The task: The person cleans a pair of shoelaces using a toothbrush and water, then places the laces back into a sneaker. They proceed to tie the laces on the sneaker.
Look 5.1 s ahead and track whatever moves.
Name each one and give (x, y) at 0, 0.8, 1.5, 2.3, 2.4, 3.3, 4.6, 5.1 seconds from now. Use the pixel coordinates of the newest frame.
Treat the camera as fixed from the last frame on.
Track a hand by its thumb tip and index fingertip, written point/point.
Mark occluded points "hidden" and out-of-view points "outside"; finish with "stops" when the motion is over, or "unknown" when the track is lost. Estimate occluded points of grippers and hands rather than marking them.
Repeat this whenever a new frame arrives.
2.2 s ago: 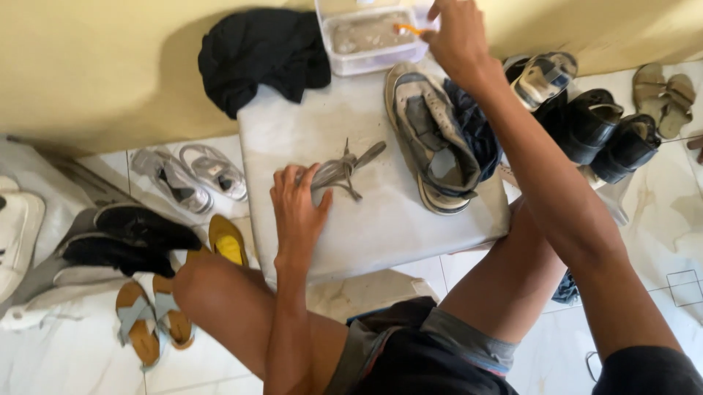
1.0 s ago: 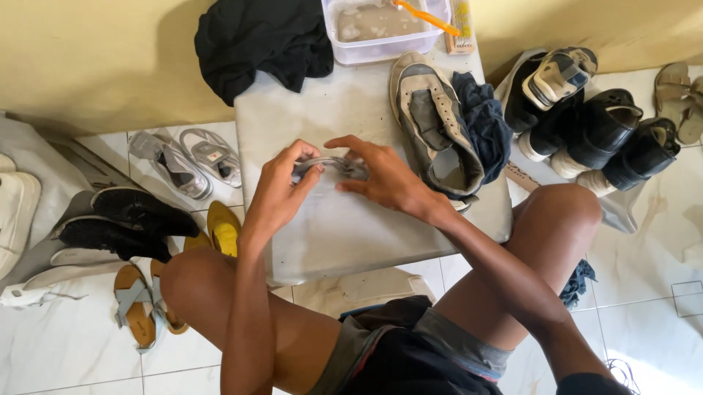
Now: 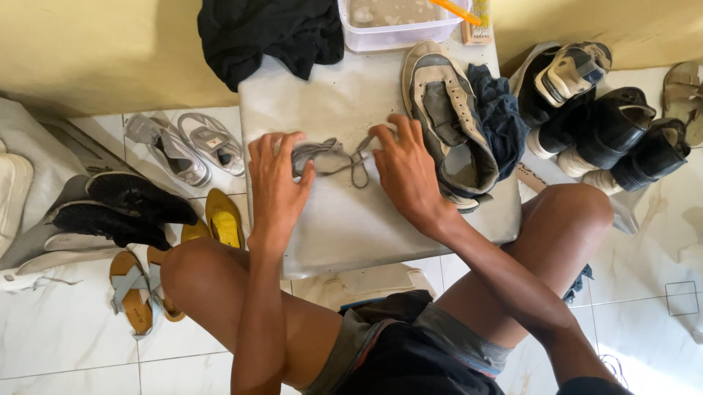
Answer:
loose grey shoelace: (335, 157) (346, 169) (353, 164) (345, 167) (346, 167) (347, 127) (370, 130) (382, 133)
left hand: (310, 164)/(305, 138) (337, 160)/(321, 165) (360, 158)/(359, 151) (354, 147)/(350, 142) (354, 144)/(349, 138) (151, 128)/(156, 121) (217, 116)/(218, 113) (228, 123)/(229, 122)
right hand: (380, 150)/(372, 134) (364, 162)/(364, 147) (354, 159)/(354, 134) (349, 170)/(356, 141) (345, 169)/(352, 155) (437, 137)/(435, 143) (498, 106)/(495, 69) (534, 95)/(531, 84)

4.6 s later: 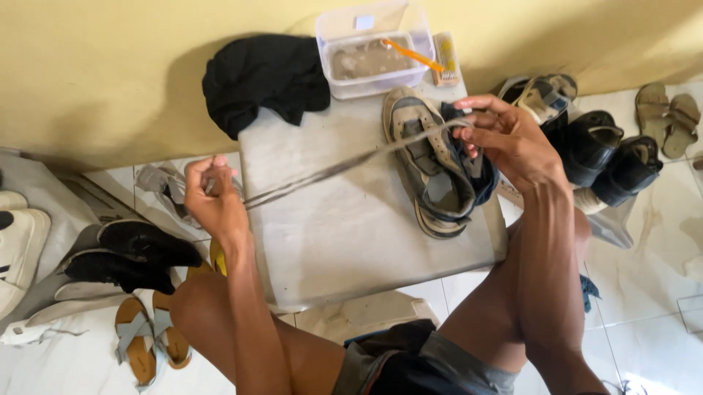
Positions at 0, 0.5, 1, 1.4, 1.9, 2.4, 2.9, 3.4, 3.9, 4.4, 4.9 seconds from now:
loose grey shoelace: (354, 162) (367, 164) (364, 190) (371, 194) (364, 199) (360, 205) (352, 189) (335, 174) (343, 167) (339, 159) (353, 208)
left hand: (218, 158)/(220, 156) (229, 164)/(230, 163) (282, 163)/(282, 158) (348, 174)/(346, 167) (364, 176)/(359, 172) (365, 184)/(366, 174) (344, 168)/(349, 161) (302, 117)/(310, 122) (263, 128)/(269, 130) (249, 146)/(256, 145) (358, 186)/(358, 184)
right hand: (464, 136)/(459, 104) (500, 123)/(496, 114) (447, 135)/(448, 134) (398, 172)/(402, 170) (371, 184)/(366, 172) (362, 191)/(366, 172) (350, 199)/(353, 212) (362, 228)/(368, 243) (409, 167)/(417, 189) (423, 151)/(412, 140) (373, 198)/(366, 191)

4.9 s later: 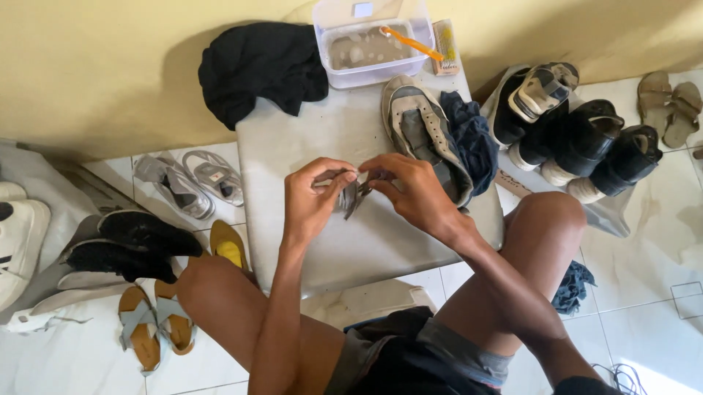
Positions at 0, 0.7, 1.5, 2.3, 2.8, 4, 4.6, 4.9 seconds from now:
loose grey shoelace: (350, 195) (359, 203) (342, 162) (434, 163) (448, 179) (435, 180) (421, 201) (438, 185)
unlaced beige and grey sneaker: (425, 138) (425, 138) (425, 138) (425, 138) (425, 138) (467, 149) (468, 155) (495, 131)
left hand: (355, 173)/(355, 171) (359, 184)/(366, 170) (308, 156)/(307, 153) (403, 161)/(400, 155) (445, 177)/(447, 173) (416, 168)/(397, 138) (390, 181)/(388, 147) (410, 166)/(408, 129)
right hand: (370, 184)/(363, 177) (356, 188)/(388, 135) (371, 169)/(370, 161) (474, 172)/(476, 153) (467, 178)/(467, 170) (455, 160)/(451, 136) (446, 185)/(458, 153) (461, 172)/(478, 131)

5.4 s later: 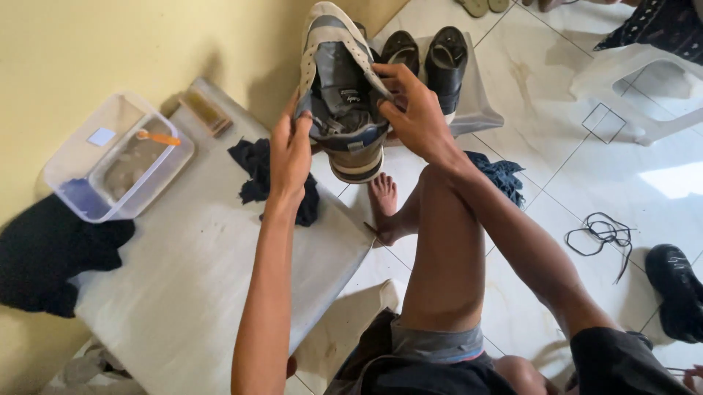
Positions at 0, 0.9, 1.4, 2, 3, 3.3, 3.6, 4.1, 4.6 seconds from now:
loose grey shoelace: (351, 120) (390, 74) (388, 71) (388, 74) hidden hidden hidden hidden hidden
unlaced beige and grey sneaker: (343, 91) (391, 56) (390, 55) (389, 54) (385, 56) (387, 52) (387, 52) (387, 57) (398, 58)
black leather loafer: (401, 50) (401, 50) (401, 50) (401, 50) (401, 50) (401, 50) (401, 50) (433, 47) (446, 51)
left hand: (306, 117)/(304, 92) (369, 57)/(370, 39) (355, 54)/(365, 43) (333, 60)/(345, 68) (350, 79)/(343, 63) (361, 81)/(343, 66) (407, 97)/(380, 77) (397, 102)/(381, 100) (403, 108)/(394, 101)
right hand: (385, 107)/(375, 65) (426, 76)/(415, 33) (424, 72)/(416, 32) (422, 76)/(415, 35) (397, 75)/(403, 37) (415, 91)/(412, 61) (409, 106)/(418, 79) (413, 98)/(425, 84) (426, 94)/(444, 79)

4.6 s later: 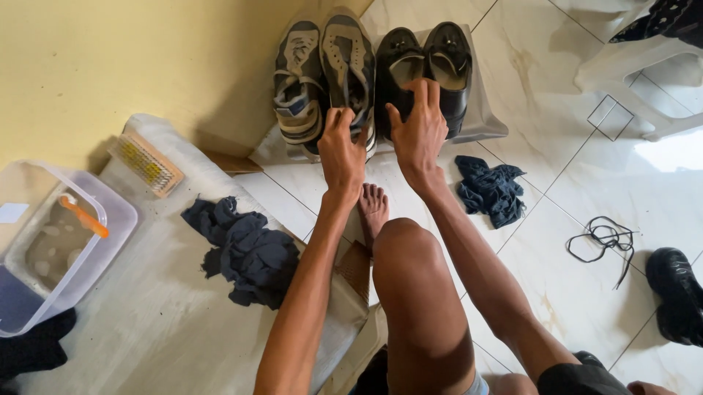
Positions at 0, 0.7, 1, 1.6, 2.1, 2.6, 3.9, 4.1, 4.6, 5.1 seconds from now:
unlaced beige and grey sneaker: (348, 77) (352, 75) (353, 73) (355, 79) (361, 84) (355, 83) (155, 267) stops
laced beige and grey sneaker: (298, 82) (298, 82) (298, 82) (298, 82) (298, 82) (303, 76) (220, 179) (195, 239) (169, 321) (127, 352)
left hand: (366, 128)/(354, 124) (348, 107)/(339, 97) (343, 100)/(339, 97) (340, 80)/(334, 54) (353, 85)/(347, 71) (296, 54)/(300, 44) (236, 193)/(221, 182) (205, 252)/(195, 239) (159, 348)/(158, 321) (137, 381)/(128, 353)
right hand: (389, 108)/(406, 90) (363, 126)/(364, 112) (364, 127)/(364, 111) (369, 82)/(363, 65) (376, 77)/(373, 67) (368, 68)/(357, 44) (286, 180)/(239, 146) (258, 237)/(210, 207) (253, 260)/(235, 231) (227, 291)/(203, 260)

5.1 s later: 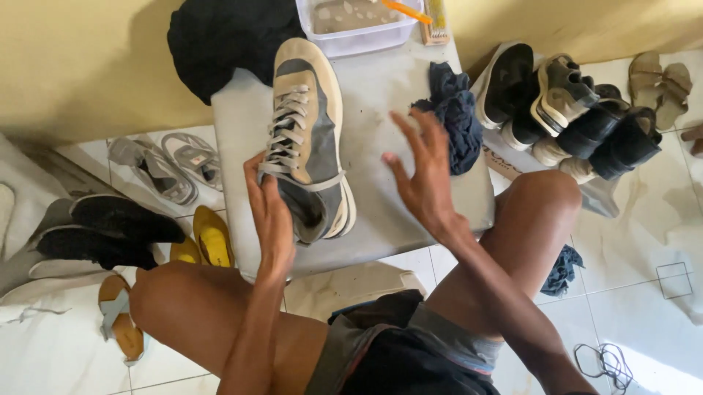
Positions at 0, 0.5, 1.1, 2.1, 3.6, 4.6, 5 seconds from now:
laced beige and grey sneaker: (306, 140) (291, 142) (230, 204) (248, 208) (262, 216) (250, 222) (255, 210)
black cloth: (233, 42) (233, 42) (233, 42) (165, 33) (316, 106) (179, 54) (201, 57)
left hand: (268, 176)/(269, 151) (230, 183)/(217, 144) (209, 204)/(182, 204) (264, 199)/(190, 173) (233, 178)/(197, 141) (241, 236)/(188, 202) (258, 267)/(230, 220)
right hand: (382, 155)/(391, 115) (343, 215)/(331, 142) (295, 233)/(264, 197) (206, 48)/outside (347, 174)/(314, 130) (245, 123)/(212, 88) (312, 243)/(263, 205)

